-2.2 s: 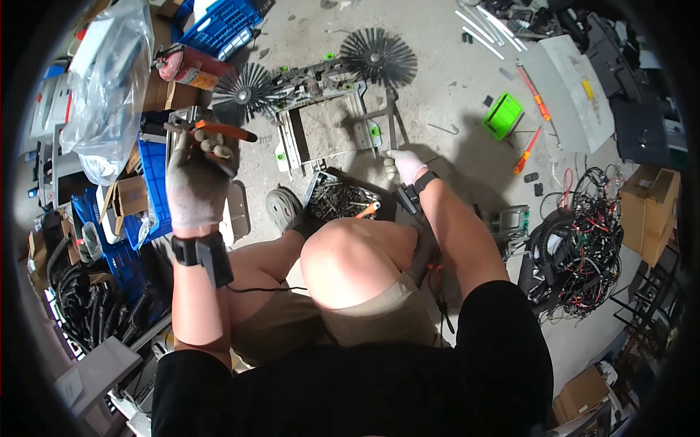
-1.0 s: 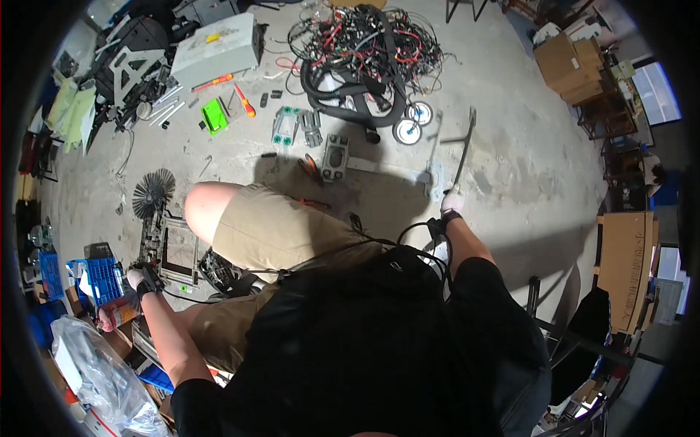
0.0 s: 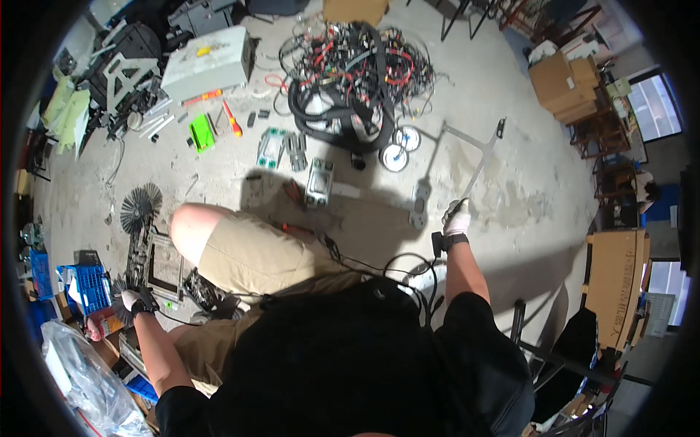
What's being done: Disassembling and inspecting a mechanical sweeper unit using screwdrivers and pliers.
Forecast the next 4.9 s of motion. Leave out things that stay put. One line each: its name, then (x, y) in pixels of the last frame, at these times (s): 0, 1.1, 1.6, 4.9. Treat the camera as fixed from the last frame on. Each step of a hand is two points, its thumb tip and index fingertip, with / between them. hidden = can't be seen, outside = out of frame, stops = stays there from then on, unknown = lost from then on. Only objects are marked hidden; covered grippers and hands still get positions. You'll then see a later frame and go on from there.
left hand: (130, 287)/(134, 284) (111, 311)/(114, 305) (103, 304)/(106, 298) (106, 312)/(108, 305)
right hand: (467, 198)/(452, 206) outside/(181, 14) (115, 197)/(122, 201) unknown

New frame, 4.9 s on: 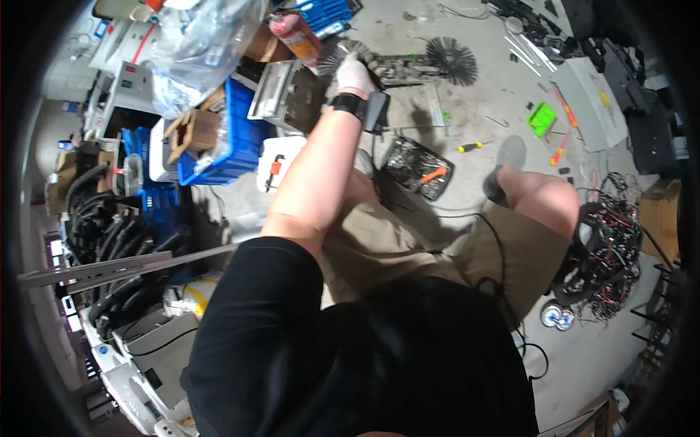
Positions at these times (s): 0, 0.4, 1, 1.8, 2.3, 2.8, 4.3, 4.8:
orange-handled pliers: (352, 57) (362, 61) (387, 68) (370, 63) (362, 61) (361, 56) (385, 52) (386, 52)
left hand: (357, 53)/(367, 56) (362, 58)/(372, 62) (364, 66)/(372, 76) (365, 57)/(371, 64) (365, 53)/(370, 62) (363, 51)/(375, 56) (374, 50)/(385, 53) (378, 52)/(388, 54)

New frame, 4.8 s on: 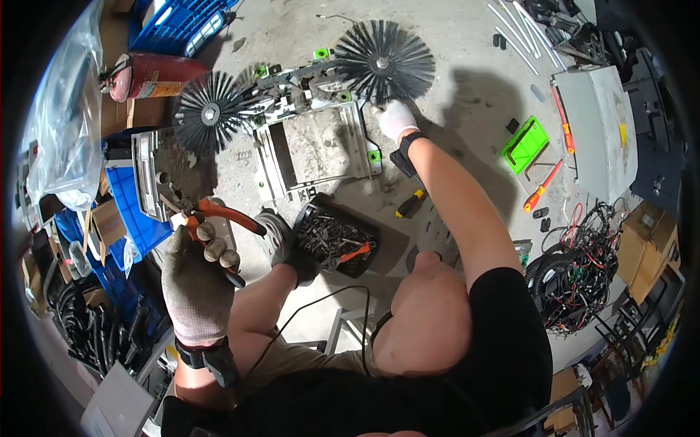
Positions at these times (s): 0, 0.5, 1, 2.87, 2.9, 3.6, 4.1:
orange-handled pliers: (195, 212) (170, 220) (161, 231) (162, 267) (162, 267) (164, 273) (163, 268)
sweeper unit with two round brushes: (304, 106) (277, 104) (250, 103) (192, 157) (188, 162) (160, 196) (173, 178)
left hand: (179, 230)/(197, 222) (157, 238)/(172, 231) (148, 252)/(164, 233) (152, 287)/(166, 280) (152, 288)/(166, 281) (156, 295)/(169, 286) (152, 290)/(166, 274)
right hand: (373, 109)/(380, 111) (366, 103)/(376, 111) (374, 103)/(376, 103) (346, 89)/(355, 101) (347, 87)/(354, 98) (356, 74)/(352, 89) (361, 81)/(371, 95)

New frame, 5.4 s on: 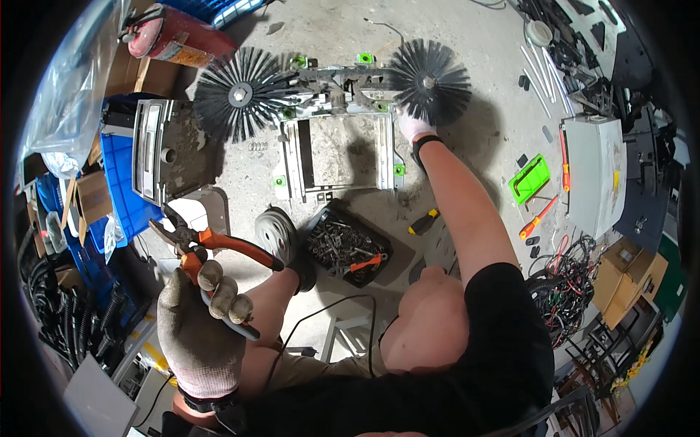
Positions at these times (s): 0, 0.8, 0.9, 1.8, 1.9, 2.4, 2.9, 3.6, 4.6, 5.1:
orange-handled pliers: (194, 243) (190, 255) (191, 256) (199, 260) (197, 266) (200, 267) (201, 270) (202, 271) (211, 265) (207, 260)
left hand: (172, 272)/(196, 253) (169, 282)/(190, 269) (171, 286)/(193, 272) (177, 288)/(202, 275) (176, 291)/(201, 280) (180, 295)/(204, 290) (180, 300)/(202, 295) (181, 300)/(203, 295) (186, 295)/(213, 291) (184, 292)/(210, 284)
right hand: (398, 108)/(406, 107) (401, 113)/(405, 112) (400, 111)/(404, 110) (399, 111)/(402, 112) (392, 120)/(395, 119) (401, 116)/(404, 125) (396, 120)/(404, 127) (395, 119)/(395, 122) stops

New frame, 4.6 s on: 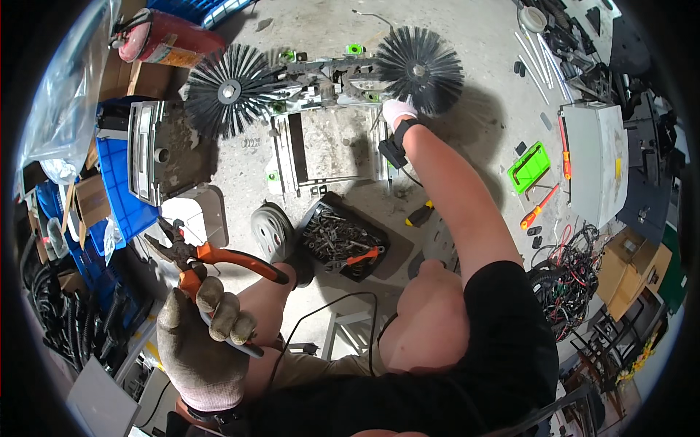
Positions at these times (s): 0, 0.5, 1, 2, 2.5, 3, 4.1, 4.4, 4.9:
orange-handled pliers: (192, 259) (189, 255) (183, 250) (191, 260) (195, 258) (191, 251) (210, 243) (213, 249) (209, 257)
left hand: (170, 289)/(195, 285) (168, 286)/(192, 278) (158, 285)/(185, 260) (168, 295)/(195, 270) (172, 293)/(198, 267) (168, 286)/(194, 260) (184, 280)/(214, 254) (185, 286)/(216, 261) (181, 293)/(215, 270)
right hand: (385, 108)/(386, 111) (385, 107)/(388, 110) (395, 116)/(398, 120) (393, 105)/(395, 104) (391, 99)/(393, 98) (400, 107)/(400, 106) (389, 115)/(393, 117) (384, 107)/(396, 117) (381, 105)/(395, 109)

